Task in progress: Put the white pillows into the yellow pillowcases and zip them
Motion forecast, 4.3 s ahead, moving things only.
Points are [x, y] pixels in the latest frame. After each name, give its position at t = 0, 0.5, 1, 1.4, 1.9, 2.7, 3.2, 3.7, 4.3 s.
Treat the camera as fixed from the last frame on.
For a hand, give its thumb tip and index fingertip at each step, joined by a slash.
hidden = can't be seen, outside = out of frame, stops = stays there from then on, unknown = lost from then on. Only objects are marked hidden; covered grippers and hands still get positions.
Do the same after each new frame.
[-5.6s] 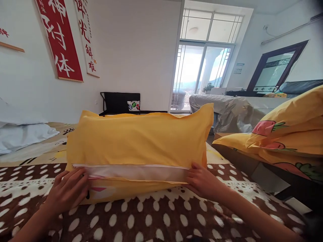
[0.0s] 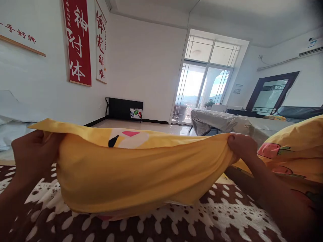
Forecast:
pillow in yellow pillowcase: [139, 171] [143, 171] [157, 171] [161, 179] [166, 176] [171, 177] [165, 177] [171, 173] [161, 161]
left hand: [66, 130]/[51, 148] [85, 151]/[82, 143] [102, 134]/[105, 132] [90, 140]/[95, 134] [73, 156]/[70, 147] unknown
right hand: [230, 136]/[228, 140] [240, 123]/[237, 127] [204, 138]/[199, 139] [118, 144]/[121, 146] [108, 138]/[110, 147] [92, 145]/[97, 142] [108, 142]/[111, 139] [101, 140]/[110, 139] [113, 126]/[113, 126]

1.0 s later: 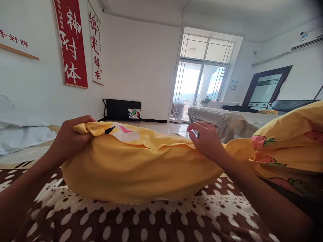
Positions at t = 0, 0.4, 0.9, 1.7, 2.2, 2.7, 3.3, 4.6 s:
pillow in yellow pillowcase: [146, 165] [151, 172] [154, 169] [159, 170] [150, 169] [159, 166] [151, 156] [130, 144]
left hand: [94, 133]/[96, 131] [82, 139]/[87, 133] [68, 154]/[64, 147] unknown
right hand: [190, 133]/[187, 134] [110, 142]/[113, 144] [97, 136]/[100, 144] [84, 144]/[89, 140] [97, 140]/[101, 137] [92, 139]/[100, 137] [105, 125]/[105, 126] [81, 128]/[86, 127]

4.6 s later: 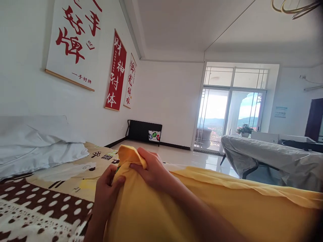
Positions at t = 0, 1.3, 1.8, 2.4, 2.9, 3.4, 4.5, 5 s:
pillow in yellow pillowcase: [202, 212] [214, 217] [212, 213] [208, 209] [208, 211] [212, 212] [209, 216] [203, 211]
right hand: [132, 166]/[137, 166] [119, 191]/[112, 181] [133, 156]/[132, 159] [139, 156]/[134, 160] [131, 160]/[133, 166] [140, 160]/[137, 156] [131, 167]/[120, 173] [129, 171]/[116, 172]

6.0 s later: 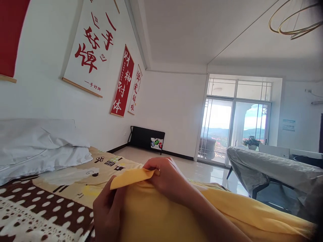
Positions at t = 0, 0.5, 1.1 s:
left hand: [126, 182]/[126, 180] [135, 185]/[129, 182] [123, 185]/[117, 184]
right hand: [146, 177]/[141, 180] [160, 171]/[157, 176] [142, 193]/[135, 190]

